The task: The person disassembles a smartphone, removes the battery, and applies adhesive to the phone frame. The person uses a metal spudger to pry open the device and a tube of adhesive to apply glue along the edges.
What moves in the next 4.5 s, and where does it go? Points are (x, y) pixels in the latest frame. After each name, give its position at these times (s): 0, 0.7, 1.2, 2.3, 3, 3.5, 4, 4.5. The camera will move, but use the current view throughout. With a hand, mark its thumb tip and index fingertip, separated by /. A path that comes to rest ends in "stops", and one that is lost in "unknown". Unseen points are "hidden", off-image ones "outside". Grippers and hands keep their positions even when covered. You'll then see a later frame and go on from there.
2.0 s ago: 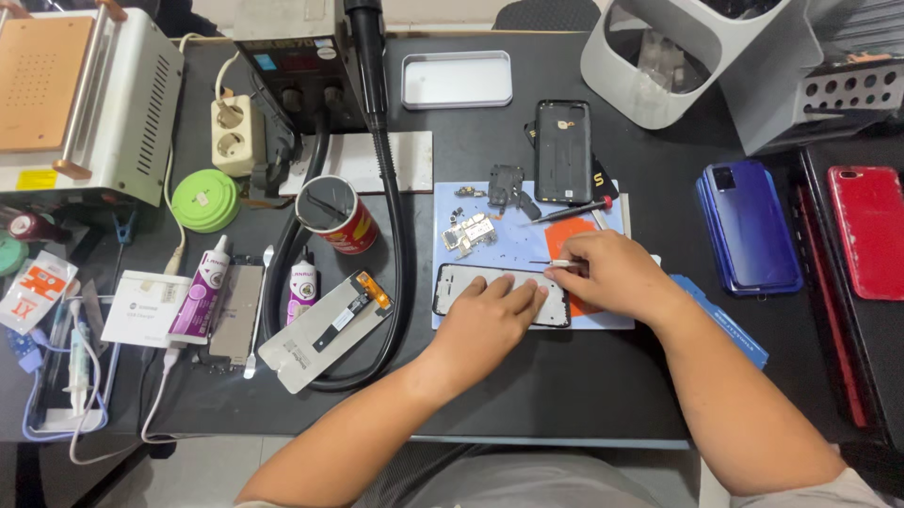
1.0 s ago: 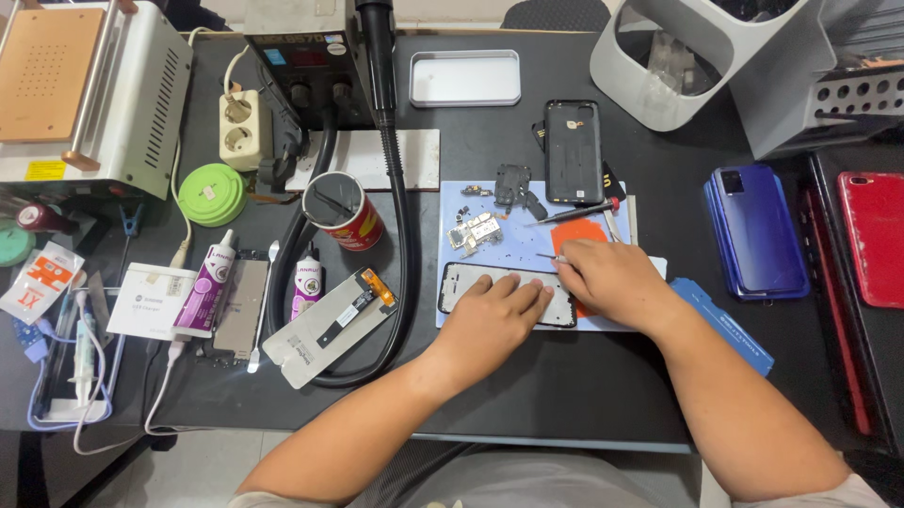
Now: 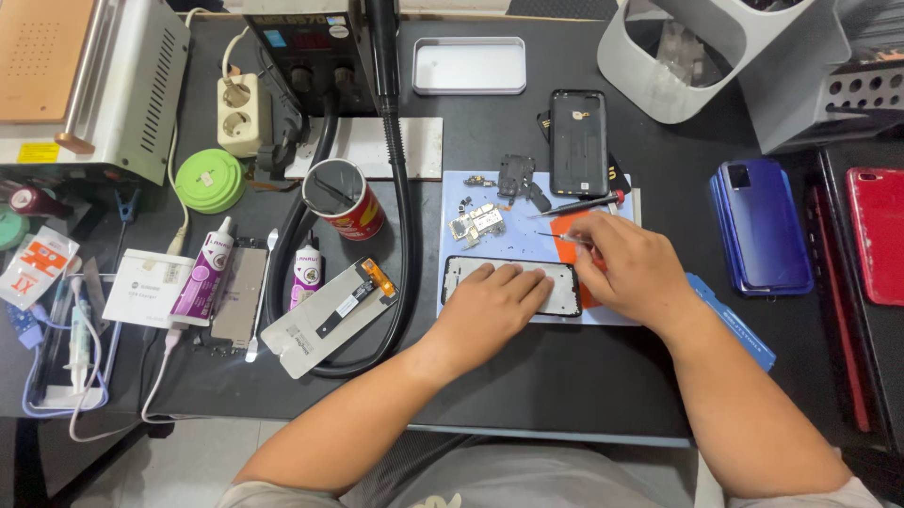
thin metal spudger with blade tip: (593, 246) (606, 252) (608, 257) (609, 256) (607, 253) (608, 255) (604, 248) (583, 257)
right hand: (579, 247)/(578, 234) (594, 258)/(587, 248) (590, 264)/(590, 252) (585, 262)/(591, 255) (573, 262)/(578, 255) (568, 264)/(573, 255) (571, 251)/(575, 244) (547, 264)/(547, 257)

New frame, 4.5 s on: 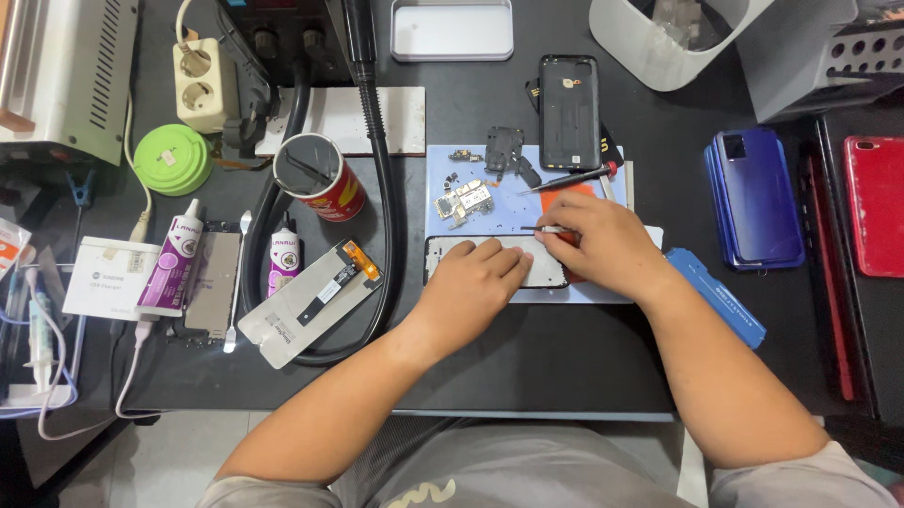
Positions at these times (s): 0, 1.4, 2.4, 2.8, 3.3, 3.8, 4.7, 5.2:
phone frame with battery: (496, 262) (498, 258) (463, 220) (466, 225) (477, 243) (477, 248) (474, 255) (476, 259)
thin metal spudger with blade tip: (579, 230) (597, 212) (615, 203) (599, 214) (594, 214) (586, 222) (587, 226) (591, 239)
left hand: (505, 286)/(524, 255) (506, 285)/(525, 250) (452, 194)/(466, 187) (468, 206)/(464, 180) (481, 218)/(490, 192) (482, 229)/(488, 207) stops
right hand: (542, 237)/(542, 230) (565, 215)/(572, 199) (581, 199)/(589, 180) (572, 215)/(574, 192) (569, 210)/(571, 195) (553, 226)/(558, 210) (551, 226)/(559, 212) (558, 238)/(561, 222)

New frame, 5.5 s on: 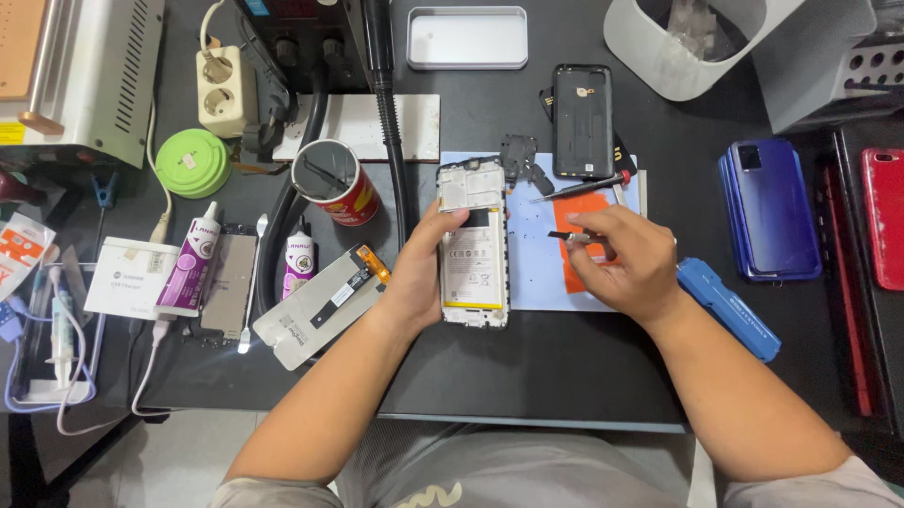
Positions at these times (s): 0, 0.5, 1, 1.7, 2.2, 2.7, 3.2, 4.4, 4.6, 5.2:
phone frame with battery: (473, 244) (474, 242) (514, 253) (487, 276) (482, 278) (493, 268) stops
thin metal spudger with blade tip: (602, 240) (606, 238) (621, 200) (581, 237) (562, 234) (607, 211) (608, 239) (612, 243) (614, 240) (606, 241)
left hand: (461, 215)/(485, 194) (456, 222)/(506, 199) (502, 275)/(536, 241) (507, 297)/(530, 271) (502, 300)/(523, 272) (509, 291)/(535, 255) (508, 284)/(533, 251) (512, 285)/(519, 265) stops
right hand: (570, 235)/(577, 217) (577, 234)/(582, 216) (600, 204)/(617, 180) (557, 236)/(537, 215) (546, 238)/(524, 212) (587, 214)/(584, 190) (586, 245)/(578, 233) (580, 249)/(581, 243) (579, 248)/(580, 242) (560, 245)/(563, 231)

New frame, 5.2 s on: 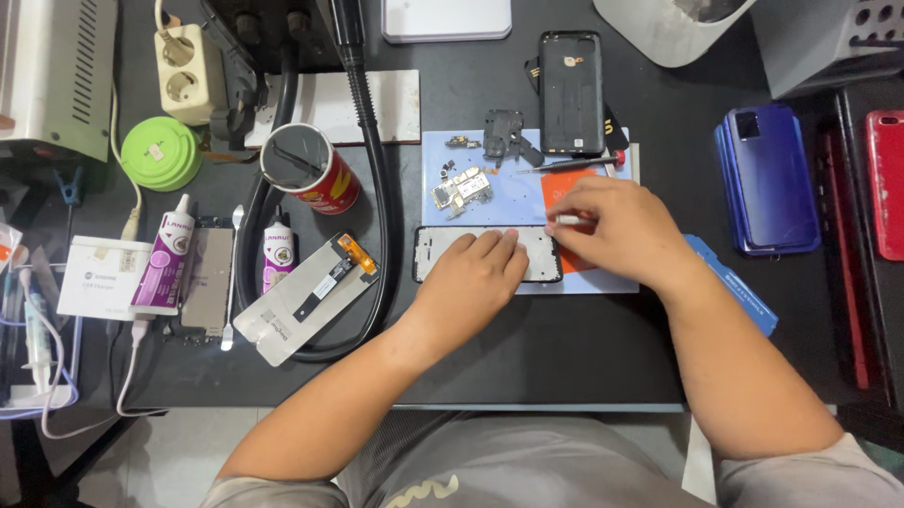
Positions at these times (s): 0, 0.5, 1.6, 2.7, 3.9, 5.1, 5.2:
thin metal spudger with blade tip: (600, 223) (580, 231) (636, 177) (607, 197) (620, 158) (607, 227) (609, 227)
right hand: (553, 229)/(556, 215) (554, 235)/(560, 223) (627, 176)/(634, 158) (593, 195)/(588, 173) (607, 181)/(640, 148) (569, 234)/(567, 221) (567, 236)/(566, 227)

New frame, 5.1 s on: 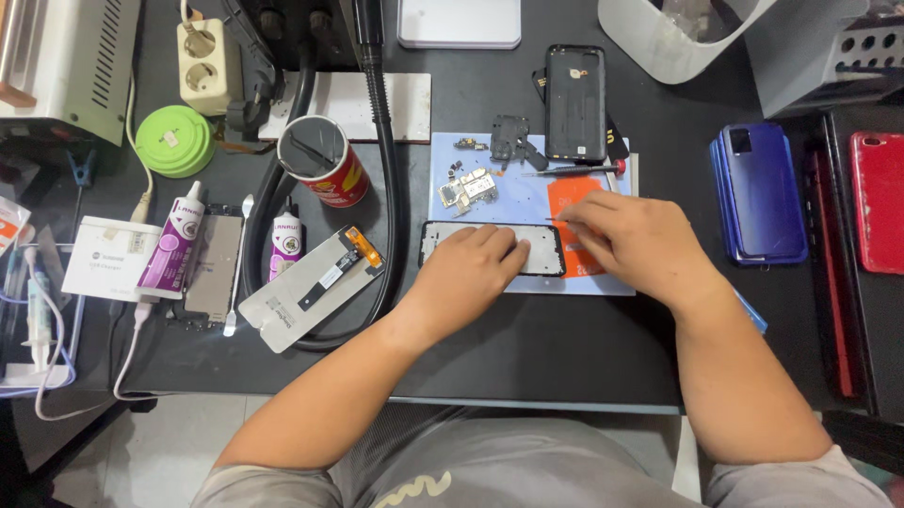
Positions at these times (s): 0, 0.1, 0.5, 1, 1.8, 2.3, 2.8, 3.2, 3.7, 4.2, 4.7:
thin metal spudger with blade tip: (610, 224) (612, 225) (617, 227) (614, 221) (613, 219) (612, 221) (613, 218) (610, 219) (605, 220) (592, 216) (586, 218)
right hand: (572, 231)/(571, 218) (571, 232)/(570, 223) (573, 237)/(579, 233) (564, 236)/(567, 226) (566, 232)/(569, 226) (568, 235)/(564, 227) (566, 236)/(560, 227) (565, 236)/(556, 226) (564, 234)/(556, 224) (547, 229)/(555, 194) (554, 229)/(563, 198)

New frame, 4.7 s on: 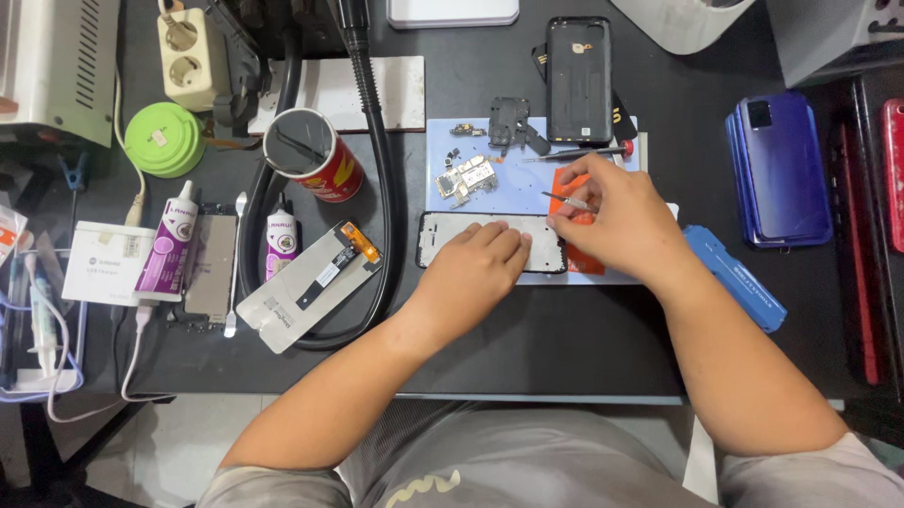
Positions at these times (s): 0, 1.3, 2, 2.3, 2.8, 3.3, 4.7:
phone frame with battery: (492, 243) (496, 277) (524, 284) (521, 258) (517, 272) (513, 266) (480, 287)
thin metal spudger with blade tip: (590, 207) (609, 253) (608, 265) (625, 229) (609, 239) (612, 243) (611, 226)
left hand: (505, 266)/(522, 235) (495, 291)/(530, 276) (506, 305)/(521, 284) (507, 276)/(520, 250) (510, 287)/(529, 263) (507, 279)/(523, 255) (501, 242)/(536, 281)
right hand: (557, 220)/(566, 187) (600, 301)/(605, 288) (586, 299)/(579, 301) (589, 269)/(585, 263) (601, 268)/(590, 274) (598, 258)/(592, 264) (556, 240)/(572, 199)

